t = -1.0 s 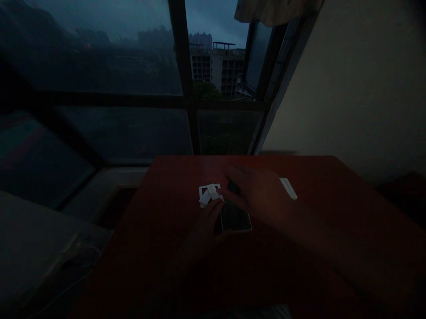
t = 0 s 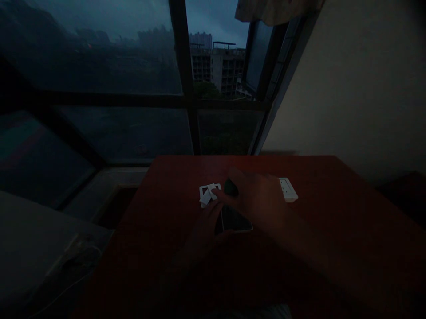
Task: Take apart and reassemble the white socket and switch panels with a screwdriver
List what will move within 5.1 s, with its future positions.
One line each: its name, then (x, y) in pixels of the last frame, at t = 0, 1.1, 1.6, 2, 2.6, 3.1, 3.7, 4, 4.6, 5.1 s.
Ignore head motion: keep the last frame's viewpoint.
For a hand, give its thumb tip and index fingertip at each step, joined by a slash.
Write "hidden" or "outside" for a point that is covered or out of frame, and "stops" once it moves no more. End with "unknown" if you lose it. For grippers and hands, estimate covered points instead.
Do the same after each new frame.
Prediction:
green-handled screwdriver: (230, 190) (249, 188) (248, 187) (248, 187) (248, 187) (247, 188) (250, 192) (251, 195) (243, 206) (243, 206)
white switch rocker: (213, 190) (213, 190) (214, 192) (215, 194) (213, 195) (216, 197) (231, 214) stops
left hand: (230, 230)/(227, 203) (215, 215)/(215, 199) (215, 199)/(214, 185) (215, 203)/(216, 186) (212, 195)/(215, 186) (212, 192)/(216, 189) (226, 208)/(232, 203) (225, 210)/(225, 196) (231, 219)/(235, 202) (233, 217)/(235, 202)
right hand: (217, 190)/(231, 184) (252, 190)/(250, 196) (252, 191)/(249, 196) (252, 191)/(249, 196) (251, 192)/(248, 194) (250, 193)/(247, 195) (246, 199)/(247, 203) (245, 201)/(247, 205) (238, 212)/(242, 202) (238, 211)/(245, 203)

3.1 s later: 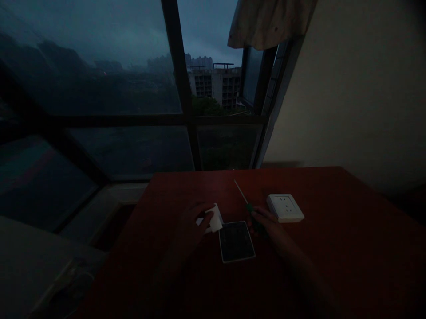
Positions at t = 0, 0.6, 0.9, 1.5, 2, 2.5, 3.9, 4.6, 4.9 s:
green-handled screwdriver: (249, 206) (251, 212) (253, 215) (245, 226) stops
white switch rocker: (214, 219) (231, 238) (230, 239) (233, 240) stops
left hand: (211, 213)/(215, 208) (227, 230)/(233, 225) (225, 232)/(225, 216) (232, 244)/(235, 223) (234, 241)/(236, 223) (233, 236)/(238, 222) (234, 235)/(235, 220) (229, 229)/(234, 221) (233, 238)/(234, 220)
right hand: (252, 212)/(249, 215) (248, 219)/(249, 223) (247, 221)/(249, 226) (240, 235)/(244, 222) (240, 233)/(247, 222) (239, 233)/(247, 224) (239, 230)/(247, 224) stops

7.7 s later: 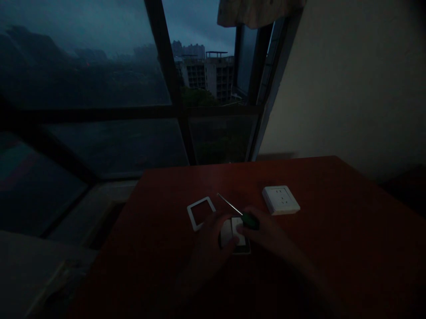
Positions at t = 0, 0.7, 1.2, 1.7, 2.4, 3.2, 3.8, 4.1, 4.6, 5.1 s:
green-handled screwdriver: (244, 216) (244, 214) (243, 218) (244, 217) (246, 215) (245, 218) (249, 210) stops
white square switch frame: (202, 214) (202, 214) (202, 214) (202, 214) (202, 214) (202, 214) (205, 211) (202, 212) (233, 235) (233, 236)
left hand: (234, 238)/(234, 216) (233, 240)/(234, 219) (237, 239)/(236, 220) (236, 238)/(236, 220) (234, 238)/(236, 219) (237, 237)/(236, 219) (209, 219)/(204, 198) (206, 219)/(199, 197) (233, 259)/(235, 219) (231, 261)/(236, 221)
right hand: (241, 228)/(241, 219) (240, 227)/(243, 223) (242, 236)/(239, 216) (240, 232)/(241, 219) (239, 223)/(242, 220) (241, 236)/(240, 217) (245, 216)/(245, 219) (244, 216)/(246, 219) (246, 215)/(247, 223) (244, 221)/(244, 219)

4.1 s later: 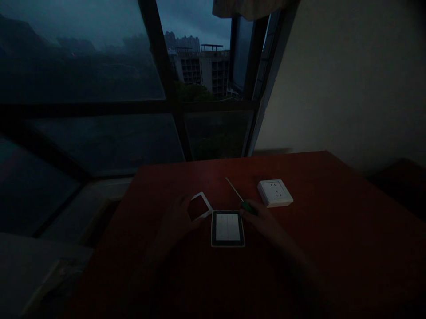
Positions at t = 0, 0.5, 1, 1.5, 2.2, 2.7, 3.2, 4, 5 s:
green-handled screwdriver: (244, 204) (246, 204) (245, 205) (244, 205) (243, 202) (287, 215) (297, 225) (274, 210) (273, 211)
switch base with dark inside: (228, 229) (228, 229) (230, 230) (230, 230) (230, 222) (245, 200) (254, 195) stops
white switch rocker: (222, 227) (222, 227) (224, 229) (224, 228) (224, 221) (240, 199) (249, 193) stops
white switch rocker: (234, 227) (234, 227) (234, 228) (235, 227) (234, 219) (249, 198) (257, 192) stops
white square switch frame: (199, 207) (230, 227) (229, 229) (230, 228) (230, 221) (245, 199) (254, 193) stops
left hand: (203, 214)/(195, 192) (229, 250)/(231, 213) (228, 252)/(232, 214) (230, 250)/(232, 214) (231, 241)/(226, 206) (247, 215)/(242, 188) (255, 207)/(250, 182) (219, 214)/(226, 210) (220, 219)/(226, 212)
right hand: (240, 210)/(241, 213) (242, 208)/(243, 216) (240, 214)/(240, 213) (242, 213)/(242, 212) (244, 207)/(242, 205) (291, 224)/(285, 214) (303, 232)/(298, 225) (283, 214)/(272, 207) (211, 210)/(211, 226)

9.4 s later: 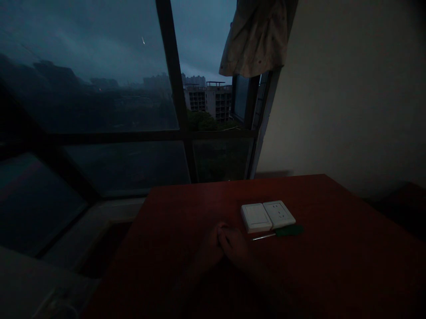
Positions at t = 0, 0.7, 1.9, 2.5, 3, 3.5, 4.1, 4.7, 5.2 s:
green-handled screwdriver: (278, 234) (278, 234) (278, 234) (275, 235) (277, 235) (281, 239) (286, 244) (299, 206) (278, 208)
switch base with dark inside: (256, 218) (256, 218) (256, 218) (256, 218) (256, 218) (256, 218) (256, 218) (256, 216) (241, 220)
white switch rocker: (251, 216) (251, 216) (251, 216) (251, 216) (251, 216) (251, 216) (251, 216) (252, 215) (237, 218)
white switch rocker: (260, 215) (260, 215) (260, 215) (260, 215) (260, 215) (260, 215) (260, 215) (261, 214) (246, 217)
white square switch frame: (256, 216) (256, 216) (256, 216) (256, 216) (256, 216) (256, 216) (256, 216) (256, 215) (241, 218)
white socket panel: (279, 214) (279, 214) (279, 214) (279, 214) (279, 214) (279, 214) (279, 214) (278, 214) (263, 217)
left hand: (226, 239)/(232, 232) (226, 239)/(232, 233) (227, 240)/(232, 232) (232, 241)/(235, 235) (231, 242)/(236, 237) (231, 242)/(236, 238) (231, 243)/(236, 236) (255, 232)/(244, 203) (239, 236)/(237, 208)
right hand: (219, 231)/(217, 245) (219, 231)/(217, 244) (218, 231)/(217, 245) (277, 229)/(274, 229) (300, 245)/(292, 233) (293, 243)/(284, 233) (298, 254)/(290, 242) (292, 209)/(293, 218) (273, 212)/(274, 220)

